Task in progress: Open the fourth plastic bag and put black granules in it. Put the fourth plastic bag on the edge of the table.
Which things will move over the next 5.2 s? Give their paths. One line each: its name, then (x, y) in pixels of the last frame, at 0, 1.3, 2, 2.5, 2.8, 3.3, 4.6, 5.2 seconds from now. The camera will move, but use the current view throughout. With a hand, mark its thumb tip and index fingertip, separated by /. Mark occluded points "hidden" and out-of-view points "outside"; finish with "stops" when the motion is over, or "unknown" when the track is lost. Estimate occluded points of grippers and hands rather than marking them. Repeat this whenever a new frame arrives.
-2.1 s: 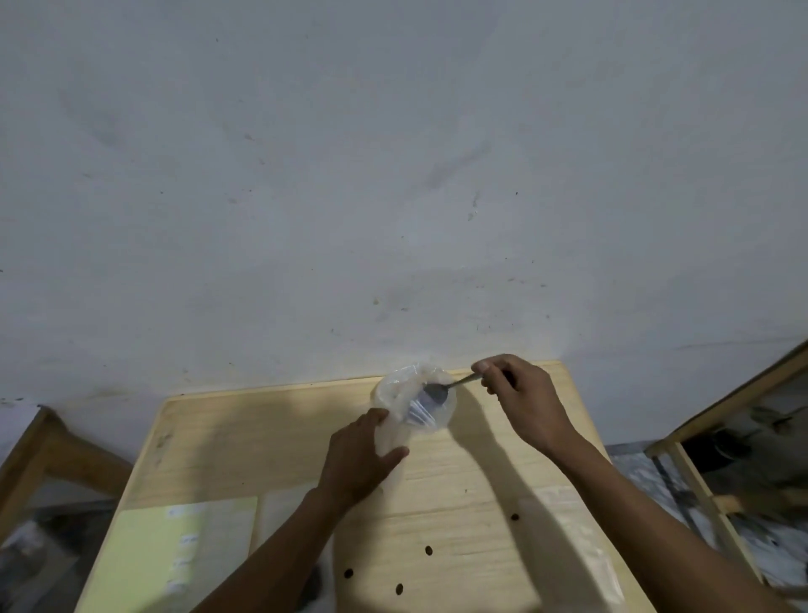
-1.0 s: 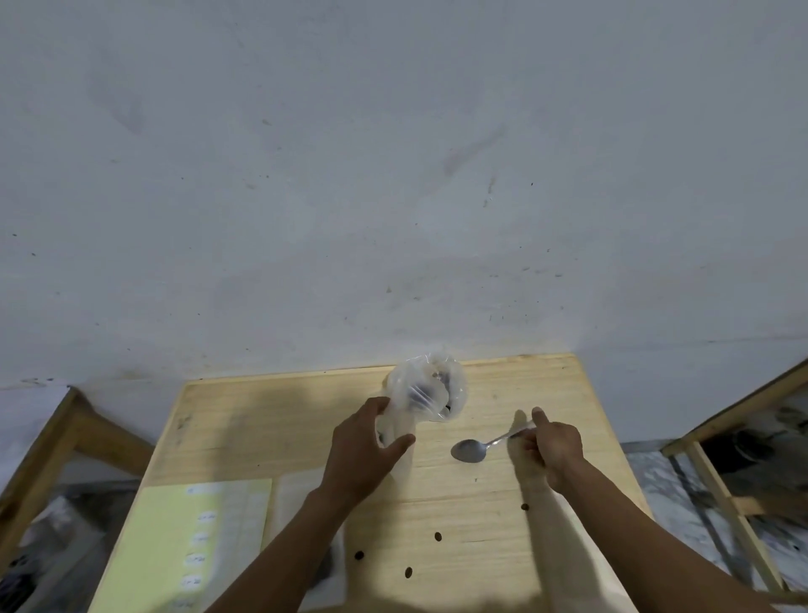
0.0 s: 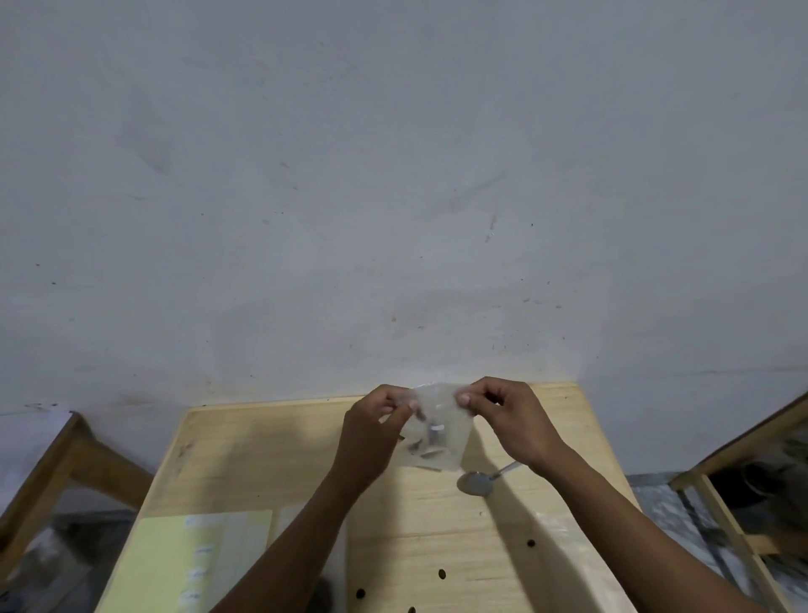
clear zip bag: (433, 428) (439, 423) (421, 454) (356, 474) (308, 534) (266, 581) (304, 548) (304, 548)
clear zip bag: (578, 566) (578, 566) (578, 566) (578, 566) (578, 566) (578, 566) (574, 566) (487, 439)
left hand: (411, 405)/(417, 412) (417, 395)/(415, 383) (393, 375)/(397, 385) (328, 414)/(330, 415) (312, 530)/(303, 502) (292, 587)/(267, 552) (557, 557)/(555, 541) (474, 412)/(481, 424)
right hand: (461, 397)/(459, 405) (452, 367)/(454, 372) (427, 387)/(455, 394) (399, 445)/(408, 457) (356, 529)/(365, 482) (302, 604)/(336, 540) (596, 544)/(585, 547) (492, 444)/(488, 444)

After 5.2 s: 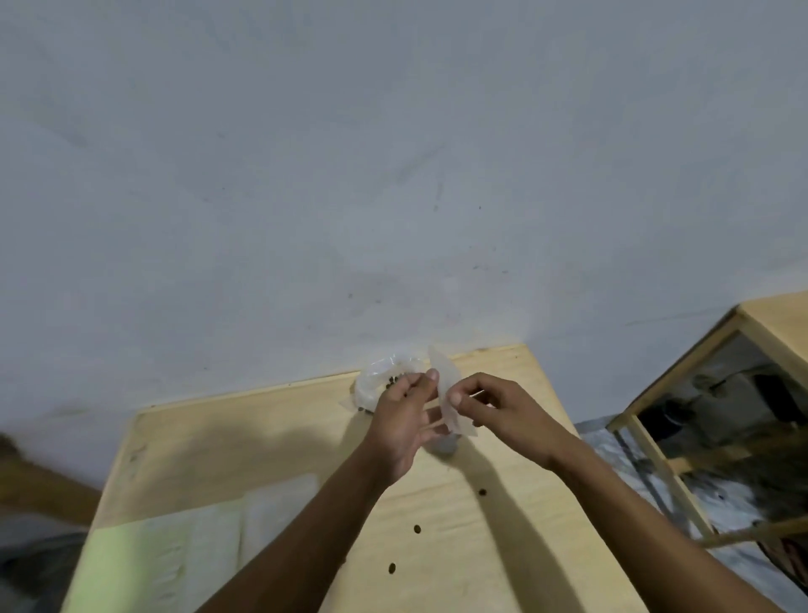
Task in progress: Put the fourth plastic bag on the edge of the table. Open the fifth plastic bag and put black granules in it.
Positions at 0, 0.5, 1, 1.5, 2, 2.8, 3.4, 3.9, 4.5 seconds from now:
metal spoon: (449, 444) (449, 444) (449, 444) (449, 444) (449, 444) (449, 444) (461, 431) (468, 393) (448, 350)
clear zip bag: (449, 394) (427, 388) (421, 407) (423, 400) (424, 399) (422, 406) (379, 412) (379, 411) (385, 422)
crumpled clear plastic supply bag: (384, 380) (384, 380) (384, 380) (384, 380) (384, 380) (384, 380) (384, 380) (384, 380) (411, 361)
left hand: (435, 372)/(443, 384) (414, 382)/(417, 384) (412, 394)/(416, 397) (406, 407)/(407, 411) (412, 408)/(412, 379) (435, 431)/(405, 382) (379, 434)/(366, 398) (375, 430)/(374, 395) (381, 438)/(379, 397)
right hand: (454, 399)/(450, 400) (434, 393)/(430, 401) (429, 406)/(433, 407) (440, 386)/(438, 400) (438, 375)/(437, 384) (452, 380)/(451, 383) (479, 427)/(463, 419) (481, 400)/(482, 409) (447, 366)/(453, 368)

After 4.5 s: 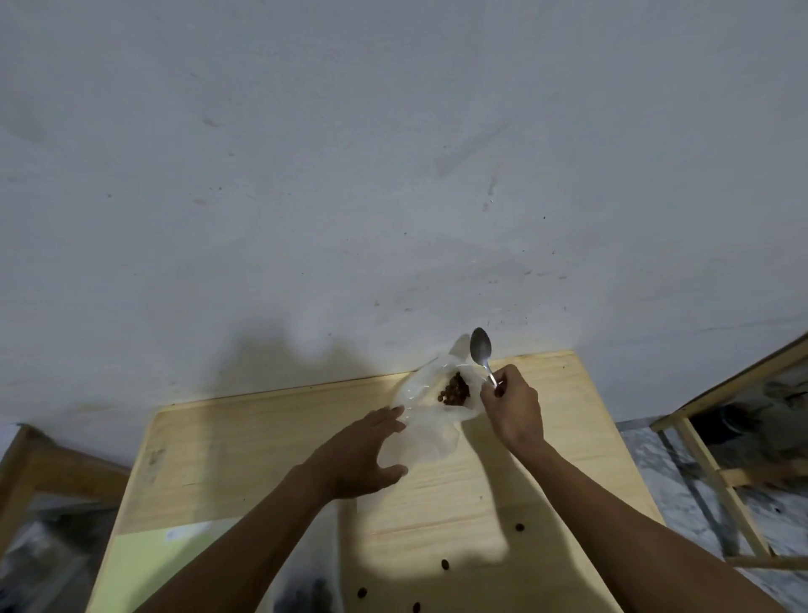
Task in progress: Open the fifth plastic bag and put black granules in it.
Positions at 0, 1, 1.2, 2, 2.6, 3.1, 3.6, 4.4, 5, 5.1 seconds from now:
metal spoon: (487, 367) (470, 441) (477, 434) (484, 426) (524, 442) (502, 411) (481, 416) (490, 419) (524, 431) (532, 430)
clear zip bag: (413, 446) (437, 479) (434, 475) (431, 469) (429, 462) (428, 466) (424, 466) (426, 482) (429, 458) (428, 457)
crumpled clear plastic supply bag: (444, 384) (466, 420) stops
left hand: (408, 466)/(406, 416) (423, 508)/(424, 461) (420, 504)/(423, 458) (427, 491)/(423, 442) (432, 480)/(420, 430) (425, 489)/(423, 439) (419, 490)/(423, 442) (421, 510)/(425, 456) (428, 487)/(423, 438) (430, 484)/(422, 437)
right hand: (485, 383)/(492, 386) (481, 443)/(471, 448) (484, 435)/(476, 443) (519, 410)/(495, 419) (556, 380)/(530, 405) (530, 386)/(508, 393) (511, 402)/(491, 411) (510, 421)/(506, 406) (565, 402)/(540, 397) (577, 393)/(549, 389)

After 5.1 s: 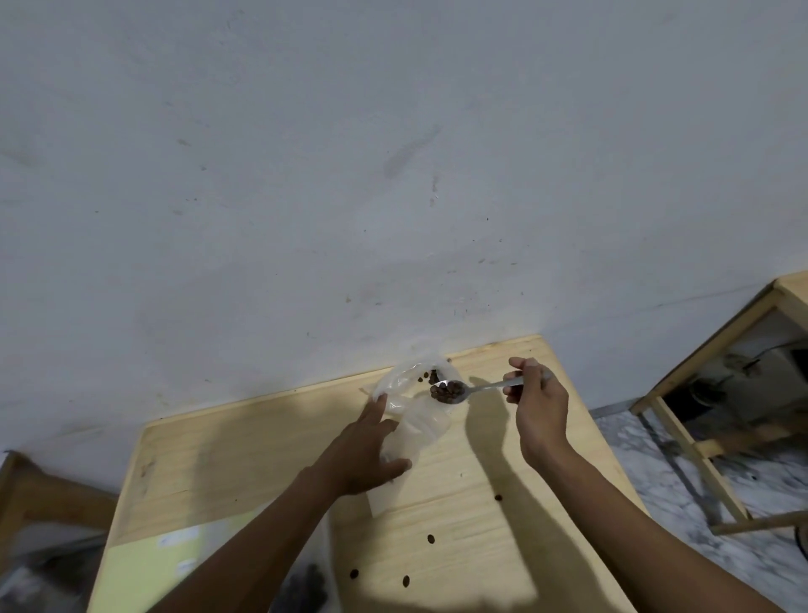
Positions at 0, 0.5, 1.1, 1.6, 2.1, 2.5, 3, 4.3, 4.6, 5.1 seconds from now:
metal spoon: (484, 387) (490, 388) (449, 391) (457, 397) (456, 375) (454, 386) (473, 394) (429, 374) (432, 381) (443, 406)
clear zip bag: (408, 439) (407, 436) (406, 414) (415, 423) (416, 419) (412, 428) (407, 446) (400, 417) (398, 421) (411, 465)
left hand: (411, 463)/(402, 423) (404, 458)/(400, 418) (407, 439)/(400, 405) (418, 445)/(407, 424) (415, 446)/(396, 430) (415, 456)/(402, 434) (408, 471)/(395, 446) (400, 436)/(392, 410) (401, 443)/(394, 409) (413, 491)/(405, 456)
right hand: (534, 364)/(510, 364) (536, 364)/(514, 363) (477, 382)/(464, 374) (479, 394)/(465, 388) (496, 382)/(484, 367) (491, 388)/(478, 376) (520, 380)/(500, 373) (472, 366)/(458, 361) (469, 365)/(452, 360) (479, 405)/(467, 397)

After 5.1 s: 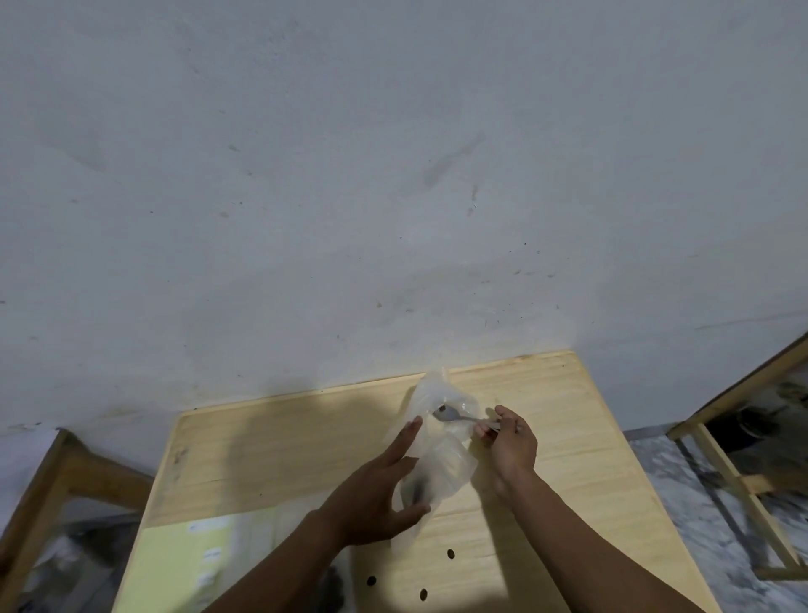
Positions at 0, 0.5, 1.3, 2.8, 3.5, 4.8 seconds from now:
metal spoon: (470, 418) (469, 419) (488, 414) (509, 485) stops
clear zip bag: (434, 476) (414, 461) (425, 463) (430, 431) (436, 447) (355, 463)
left hand: (436, 503)/(428, 466) (419, 485)/(405, 460) (428, 481)/(415, 429) (438, 463)/(403, 401) (402, 412)/(400, 413) (309, 411)/(311, 421)
right hand: (507, 420)/(494, 410) (508, 410)/(492, 406) (522, 366)/(496, 373) (451, 447)/(458, 398) (444, 409)/(451, 417) (387, 441)/(387, 445)

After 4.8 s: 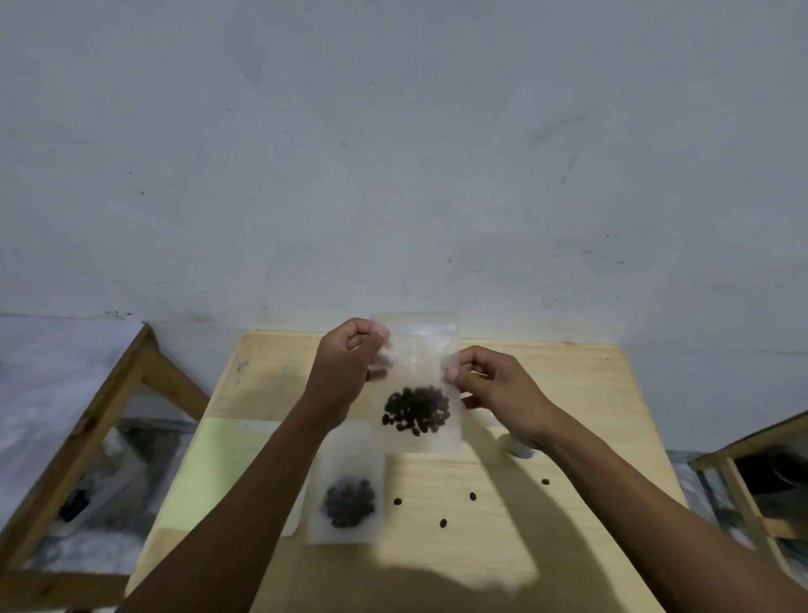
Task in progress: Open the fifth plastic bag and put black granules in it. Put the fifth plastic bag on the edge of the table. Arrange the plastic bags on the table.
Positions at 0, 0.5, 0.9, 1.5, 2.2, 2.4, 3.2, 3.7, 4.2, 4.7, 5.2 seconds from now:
clear zip bag: (417, 384) (357, 416) (219, 417) (143, 415) (232, 370) (240, 363) (257, 354) (258, 373) (274, 363) (304, 372) (304, 367)
left hand: (383, 332)/(385, 340) (335, 403)/(331, 389) (191, 406)/(195, 400) (111, 400)/(120, 397) (209, 350)/(215, 345) (221, 344)/(226, 337) (230, 336)/(234, 328) (248, 335)/(248, 332) (254, 327)/(252, 324) (282, 385)/(281, 361) (279, 381)/(277, 366)
right hand: (448, 371)/(446, 376) (385, 401)/(382, 397) (303, 419)/(303, 426) (256, 440)/(255, 446) (239, 327)/(235, 322) (252, 321)/(258, 313) (266, 319)/(288, 336) (262, 339)/(273, 355) (298, 378)/(303, 353) (317, 390)/(335, 358) (317, 375)/(338, 352)

